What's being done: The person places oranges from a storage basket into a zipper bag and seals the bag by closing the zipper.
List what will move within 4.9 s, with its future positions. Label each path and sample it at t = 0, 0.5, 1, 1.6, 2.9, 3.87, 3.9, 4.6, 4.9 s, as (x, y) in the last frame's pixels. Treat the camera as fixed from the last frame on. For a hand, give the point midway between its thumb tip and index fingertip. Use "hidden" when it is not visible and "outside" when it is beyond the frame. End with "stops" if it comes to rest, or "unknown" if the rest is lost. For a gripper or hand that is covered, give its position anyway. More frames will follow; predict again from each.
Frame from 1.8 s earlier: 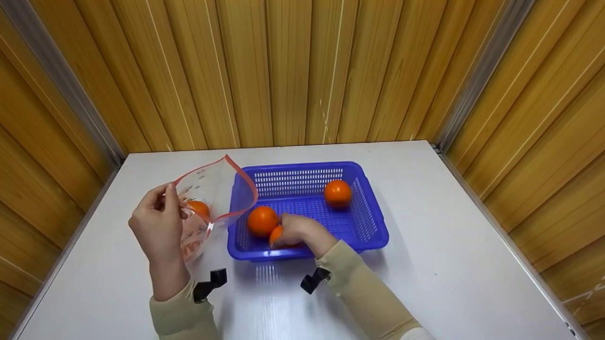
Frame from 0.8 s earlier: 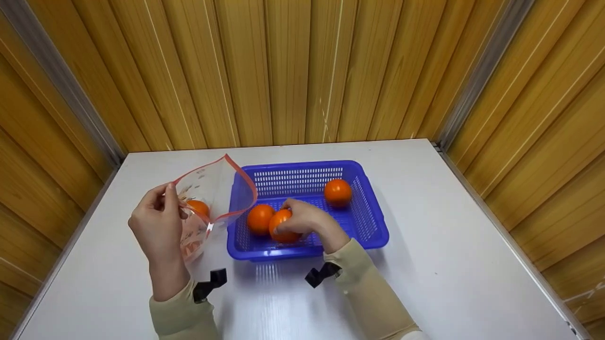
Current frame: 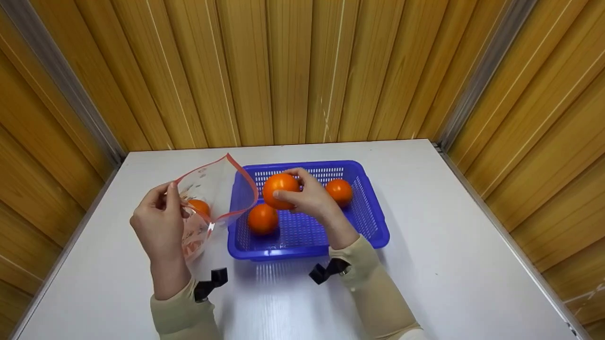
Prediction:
orange: (281, 191) (268, 178) (242, 179) (218, 197) hidden hidden hidden hidden hidden
orange: (263, 220) (263, 220) (263, 220) (263, 220) (263, 220) (263, 220) (263, 220) (263, 220) (268, 232)
right hand: (284, 187) (271, 172) (244, 174) (216, 195) (226, 191) (276, 182) (276, 184) (269, 214) (263, 223)

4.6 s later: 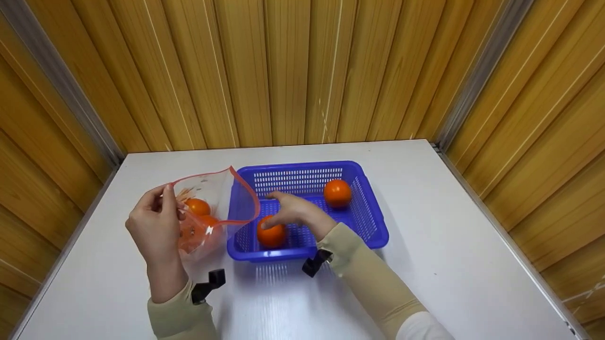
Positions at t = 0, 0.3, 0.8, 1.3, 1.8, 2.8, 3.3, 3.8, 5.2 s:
orange: (271, 232) (269, 232) (267, 233) (267, 232) (270, 213) (266, 184) (236, 193) (220, 207) (210, 227)
right hand: (268, 215) (263, 224) (263, 230) (267, 229) (272, 212) (274, 181) (242, 191) (224, 206) (241, 193)

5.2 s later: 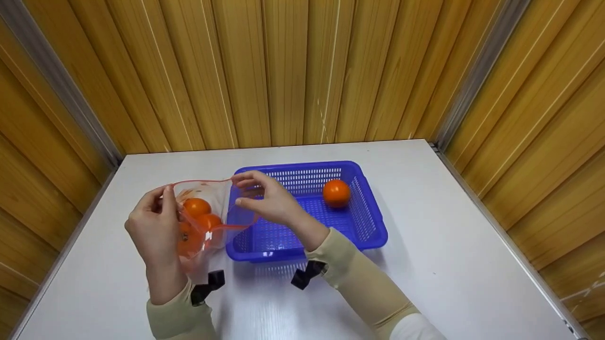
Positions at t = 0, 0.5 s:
right hand: (240, 193) (264, 177)

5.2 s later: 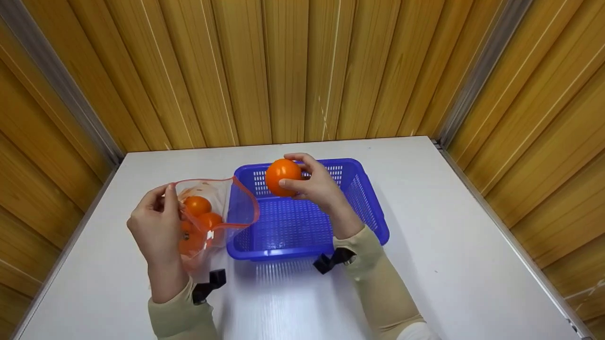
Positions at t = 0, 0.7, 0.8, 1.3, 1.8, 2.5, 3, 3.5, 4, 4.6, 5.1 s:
clear zipper bag with red seal and cartoon print: (207, 218) (204, 219) (204, 219) (205, 220) (206, 221) (207, 221) (199, 227) (200, 228) (202, 228) (197, 224) (177, 213)
orange: (284, 178) (240, 203) (236, 206) (208, 223) (208, 223) (208, 223) (208, 223) (208, 223) (208, 223) (208, 223) (185, 207)
left hand: (178, 187) (179, 187) (179, 187) (178, 187) (181, 187) (185, 189) (175, 183) (202, 171) (234, 185) (211, 173) (133, 158)
right hand: (287, 173) (241, 199) (236, 202) (239, 209) (219, 248) (215, 245) (217, 250) (218, 254) (219, 257) (218, 256) (230, 205)

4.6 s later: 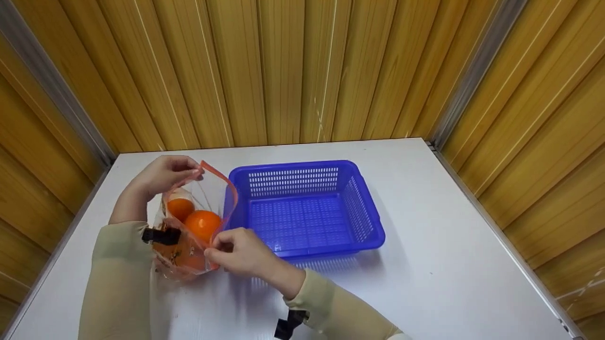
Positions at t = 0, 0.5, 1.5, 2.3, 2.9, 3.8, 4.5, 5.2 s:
clear zipper bag with red seal and cartoon print: (192, 227) (172, 216) (173, 207) (178, 206) (179, 205) (179, 206) (179, 207) (176, 211)
orange: (202, 228) (180, 210) stops
left hand: (206, 175) (126, 160) (89, 173) (216, 172) (225, 172) (213, 174) (199, 176) (170, 179)
right hand: (214, 259) (225, 208) (224, 173) (225, 172) (226, 172) (227, 174) (227, 176) (230, 180)

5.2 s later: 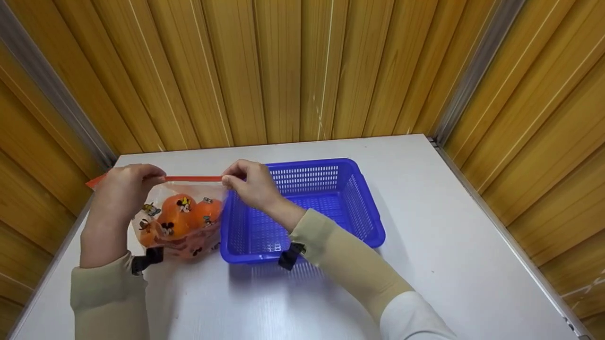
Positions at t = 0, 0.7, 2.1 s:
left hand: (168, 180) (124, 181) (110, 178)

